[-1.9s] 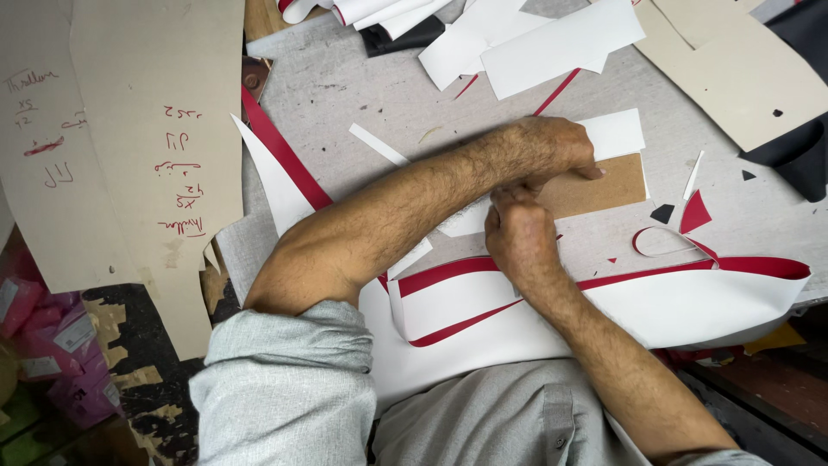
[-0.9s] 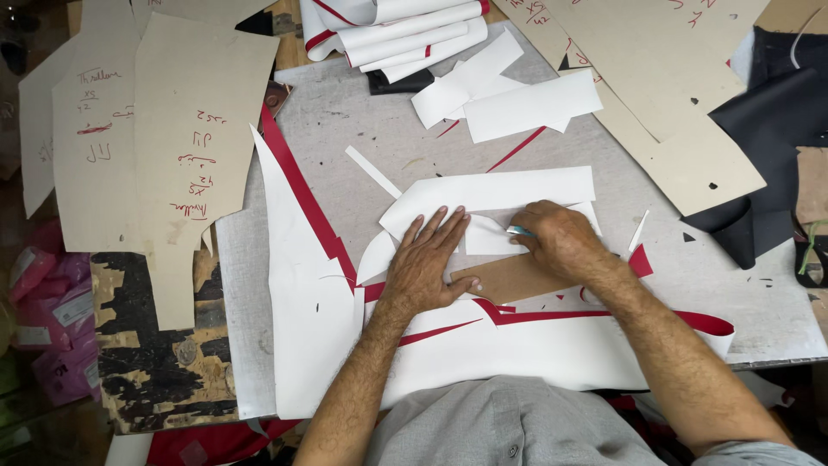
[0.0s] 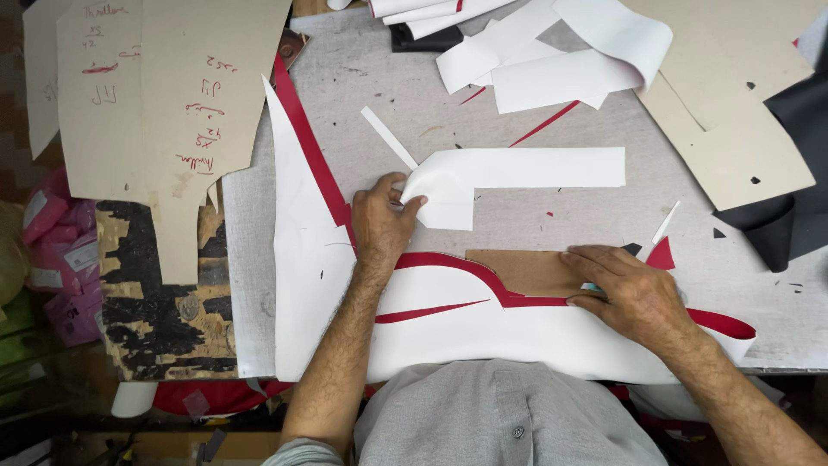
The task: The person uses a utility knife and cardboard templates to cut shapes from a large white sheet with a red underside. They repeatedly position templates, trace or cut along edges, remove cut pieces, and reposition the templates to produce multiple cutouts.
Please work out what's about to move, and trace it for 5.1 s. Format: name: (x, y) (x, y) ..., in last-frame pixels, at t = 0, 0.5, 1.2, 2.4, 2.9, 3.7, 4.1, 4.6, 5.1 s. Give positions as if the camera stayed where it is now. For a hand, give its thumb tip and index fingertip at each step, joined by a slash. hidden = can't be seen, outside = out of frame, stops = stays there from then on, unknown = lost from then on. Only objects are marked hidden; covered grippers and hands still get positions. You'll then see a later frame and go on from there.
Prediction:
small brown cardboard template: (530, 273) (573, 246) (525, 179) (509, 179) (498, 172) (523, 194) (572, 207) (518, 56) (518, 56)
teal utility knife: (591, 287) (679, 239) (588, 210) (550, 265) (428, 192) (638, 215) (655, 219) (657, 226) (446, 228)
white rectangular cut piece: (550, 167) (530, 185) hidden hidden hidden hidden (554, 179) (554, 92) (554, 92)
white angular offcut: (442, 192) (422, 226) (400, 226) (408, 225) (408, 225) (408, 225) (408, 225) (434, 223) (422, 236)
left hand: (422, 204)/(401, 184) (404, 241)/(376, 197) (479, 217)/(477, 180) (466, 177)/(489, 156) (449, 172)/(480, 156) (483, 223)/(486, 184) (520, 231)/(527, 211) (426, 227)/(408, 177) (379, 266)/(365, 246)
right hand: (569, 302)/(567, 261) (634, 244)/(626, 232) (588, 196)/(588, 182) (541, 252)/(535, 233) (422, 186)/(427, 170) (611, 214)/(644, 200) (640, 213)/(667, 201) (632, 230)/(657, 213) (423, 251)/(430, 221)

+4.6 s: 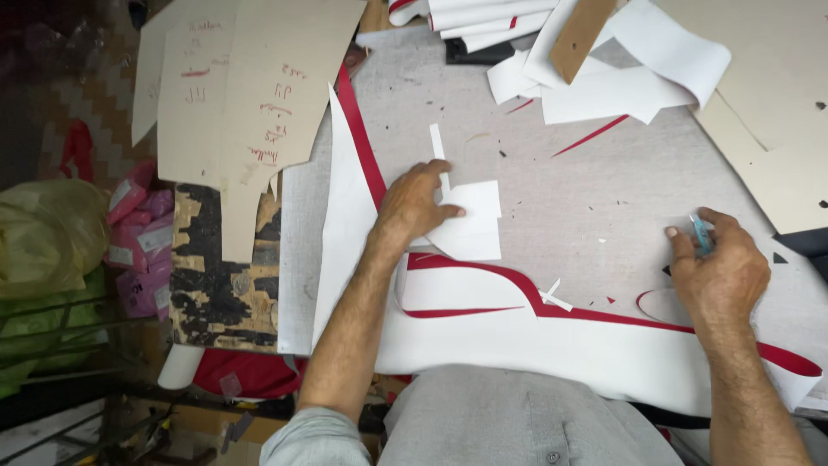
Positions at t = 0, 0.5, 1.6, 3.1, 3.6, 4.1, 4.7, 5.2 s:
teal utility knife: (700, 234) (478, 218) (557, 291) (818, 393) (803, 384) (789, 377) (779, 380) outside
large white sheet with red underside: (498, 337) (498, 337) (498, 337) (472, 325) (484, 321) (488, 321) (490, 327) (503, 327)
white angular offcut: (468, 220) (455, 231) (536, 290) (730, 392) hidden hidden hidden hidden
red triangular scrap: (704, 279) (704, 279) (591, 232) hidden hidden hidden hidden hidden
left hand: (459, 217)/(446, 169) (410, 249)/(400, 229) (489, 223)/(484, 203) (355, 265)/(313, 238) (335, 236)/(320, 227) (335, 219)/(329, 223) (336, 220)/(329, 217) (341, 207)/(334, 200)
right hand: (672, 236)/(701, 221) (454, 239)/(463, 212) (544, 301)/(539, 289) (771, 390)/(793, 397) (754, 364)/(764, 388) (771, 367)/(774, 389) (781, 372)/(782, 386) outside

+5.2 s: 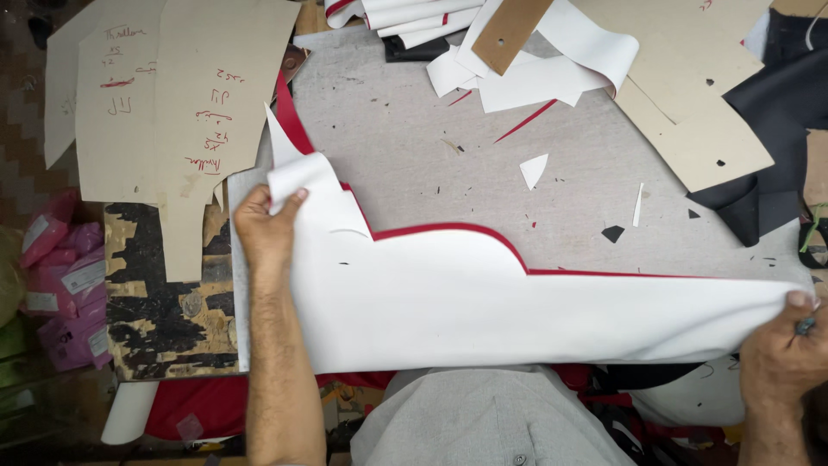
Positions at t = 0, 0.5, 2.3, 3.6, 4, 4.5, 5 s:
teal utility knife: (806, 325) (703, 186) hidden hidden hidden hidden (740, 219)
large white sheet with red underside: (472, 304) (466, 280) (445, 268) (426, 292) (448, 261) (449, 256) (461, 261)
left hand: (303, 190)/(295, 184) (305, 158)/(292, 167) (306, 147)/(297, 155) unknown
right hand: (794, 301)/(773, 313) (661, 192)/(710, 183) (672, 110)/(676, 101) (827, 268)/(791, 291) (680, 208)/(694, 233) (761, 289)/(778, 286) (733, 327)/(688, 357)

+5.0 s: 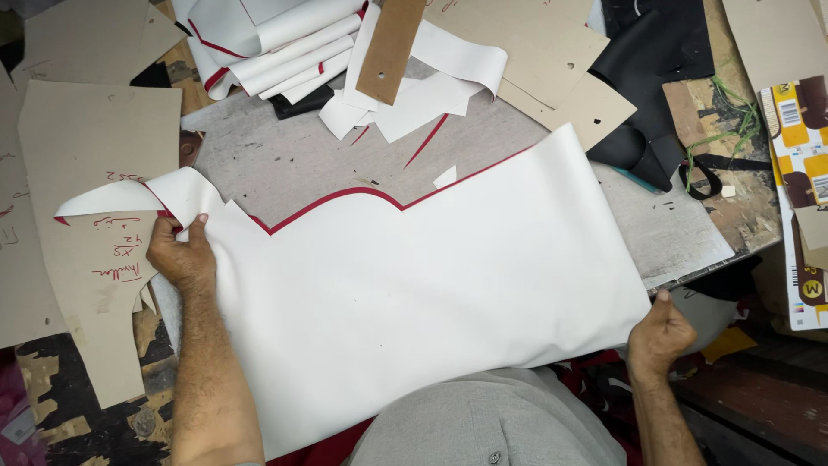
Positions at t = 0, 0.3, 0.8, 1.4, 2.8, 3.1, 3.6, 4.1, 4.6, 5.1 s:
large white sheet with red underside: (414, 291) (421, 284) (416, 280) (405, 281) (410, 276) (430, 270) (435, 275) (441, 264) stops
long beige rectangular template: hidden hidden hidden hidden (546, 41) (546, 41) (546, 41) (541, 1) (543, 29) outside
left hand: (205, 203)/(189, 213) (206, 201)/(191, 208) (206, 200)/(187, 208) (189, 184)/(185, 187) (458, 274)/(426, 207) (469, 294)/(448, 213) (472, 297)/(451, 211) (474, 288)/(453, 206) stops
right hand: (669, 278)/(643, 316) (665, 263)/(661, 302) (595, 170)/(608, 177) (590, 156)/(595, 169) (591, 166)/(604, 163) (544, 194)/(558, 163) (554, 166)/(586, 126) (614, 11)/(609, 6) (595, 26)/(624, 17) (609, 10)/outside

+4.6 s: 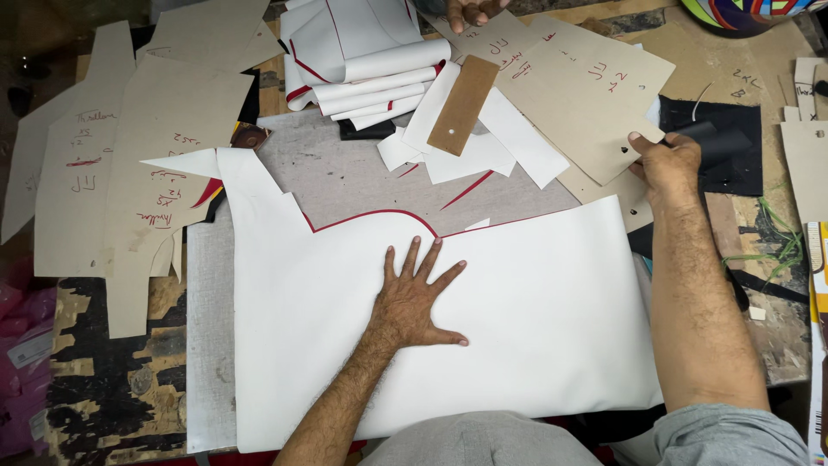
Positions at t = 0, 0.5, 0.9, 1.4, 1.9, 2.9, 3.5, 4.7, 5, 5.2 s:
long beige rectangular template: (589, 123) (582, 86) (719, 106) (523, 326) (442, 283) (446, 290) (449, 290) (463, 285) (480, 283) (483, 283)
curved beige template: (608, 190) (608, 190) (608, 190) (608, 190) (608, 190) (608, 190) (608, 190) (590, 160) (587, 153) (604, 155)
left hand: (465, 349)/(462, 265) (463, 347)/(461, 264) (463, 341)/(457, 262) (342, 313)/(340, 255) (320, 342)/(299, 309) (330, 354)/(310, 327) (331, 358)/(311, 333) (341, 351)/(321, 325) stops
right hand: (637, 134)/(668, 132) (653, 124)/(662, 106) (779, 204)/(793, 189) (754, 300)/(761, 281) (594, 262)/(601, 245) (604, 278)/(618, 257) (668, 256)/(692, 228) (623, 204)/(652, 173) (602, 201)/(632, 179) (636, 175)/(659, 163)

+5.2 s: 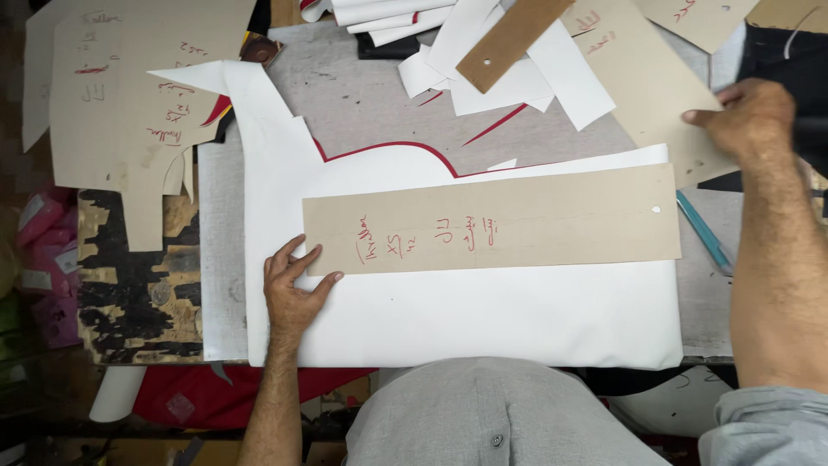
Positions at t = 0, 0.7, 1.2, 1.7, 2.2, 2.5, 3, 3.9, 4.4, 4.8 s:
long beige rectangular template: (494, 224) (454, 230) (462, 231) (472, 229) (469, 231) (466, 228) (449, 230) (462, 232) (470, 233) (477, 226)
curved beige template: (653, 84) (668, 103) stops
left hand: (341, 277)/(321, 250) (331, 282)/(313, 258) (331, 285)/(311, 262) (327, 282)/(308, 260) (316, 271)/(296, 254) (402, 314)/(373, 264) (429, 284)/(424, 248) (444, 286)/(440, 257) (445, 284)/(439, 257) (386, 280)/(375, 258)
right hand: (687, 112)/(720, 97) (628, 235)/(639, 214) (632, 236)/(641, 217) (628, 236)/(637, 222) (625, 237)/(634, 223) (623, 239)/(631, 225) (621, 237)/(630, 215) (623, 238)/(639, 220) (637, 227)/(646, 212) (633, 224)/(643, 212)

